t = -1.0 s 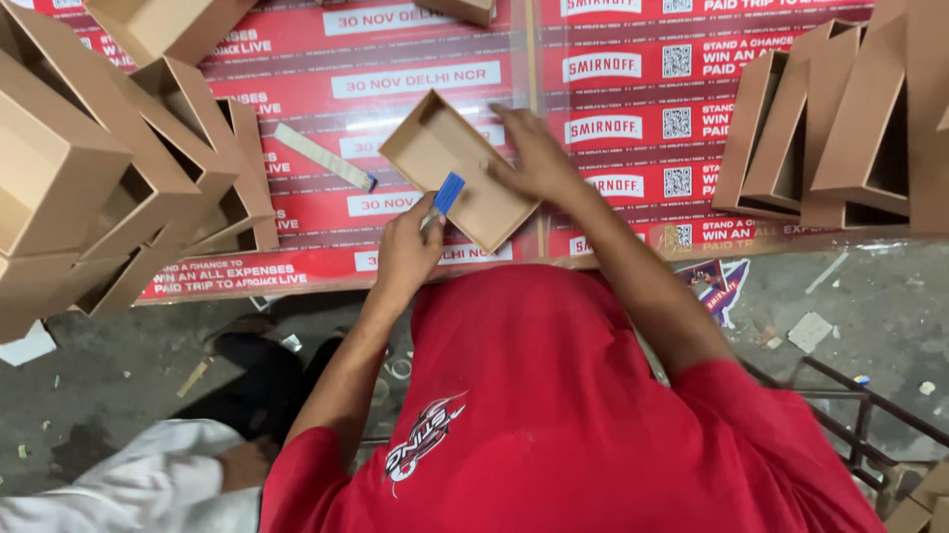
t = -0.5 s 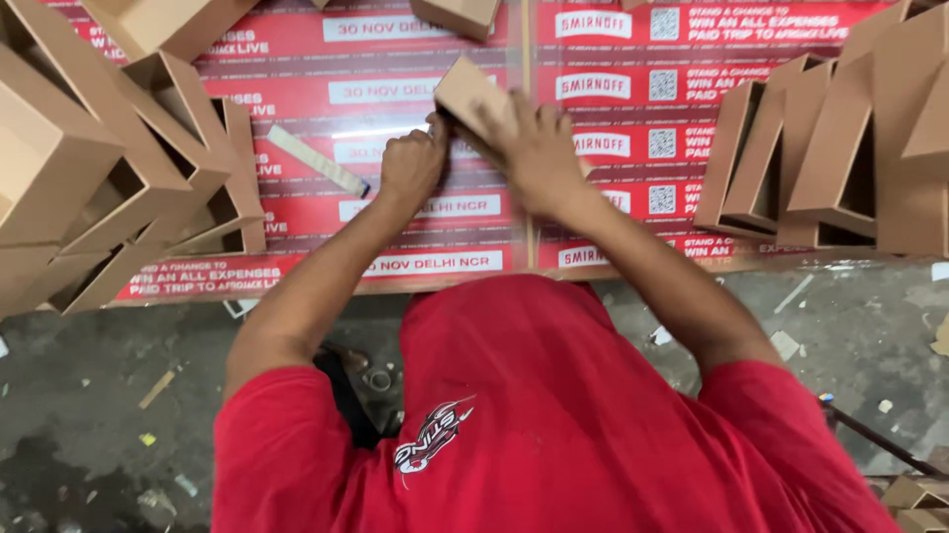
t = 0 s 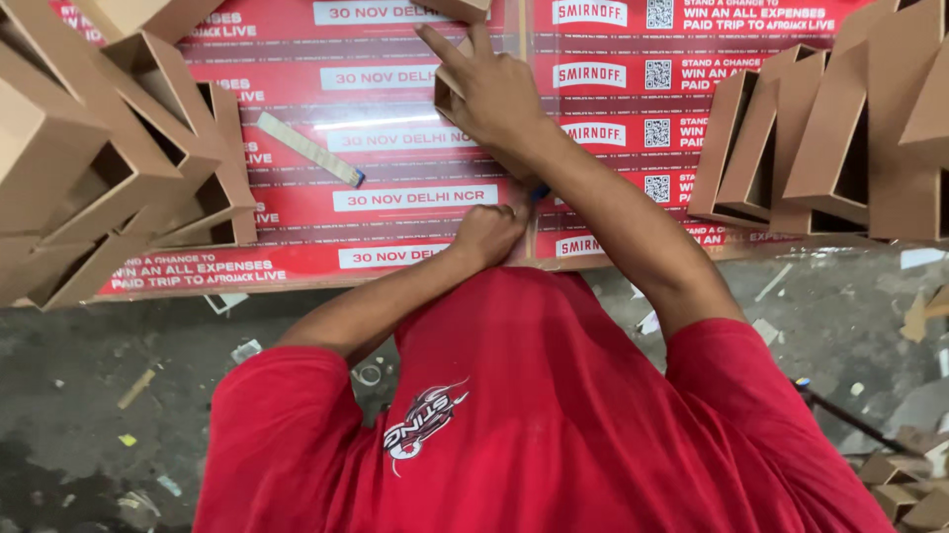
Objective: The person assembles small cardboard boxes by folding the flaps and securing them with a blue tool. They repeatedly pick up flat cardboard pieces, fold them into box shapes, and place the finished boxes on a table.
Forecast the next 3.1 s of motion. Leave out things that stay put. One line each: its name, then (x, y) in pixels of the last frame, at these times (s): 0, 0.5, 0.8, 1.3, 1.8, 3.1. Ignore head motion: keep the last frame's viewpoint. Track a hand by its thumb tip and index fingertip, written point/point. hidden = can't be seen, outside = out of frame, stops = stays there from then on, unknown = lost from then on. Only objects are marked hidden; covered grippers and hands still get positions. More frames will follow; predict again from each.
small open cardboard box: (472, 104) (488, 89) (457, 94) (441, 86) (485, 69) (457, 152)
blue hand tool: (534, 195) (505, 163) (404, 110) (513, 160) (481, 165) (418, 95)
left hand: (505, 218)/(510, 196) (491, 193)/(497, 161) (408, 136)/(405, 106) (490, 182)/(490, 178) (473, 194)/(466, 179) (397, 114)/(401, 96)
right hand: (443, 98)/(433, 31) (497, 102)/(516, 61) (512, 144)/(507, 94) (445, 90)/(446, 19) (515, 69)/(549, 10) (494, 213)/(482, 176)

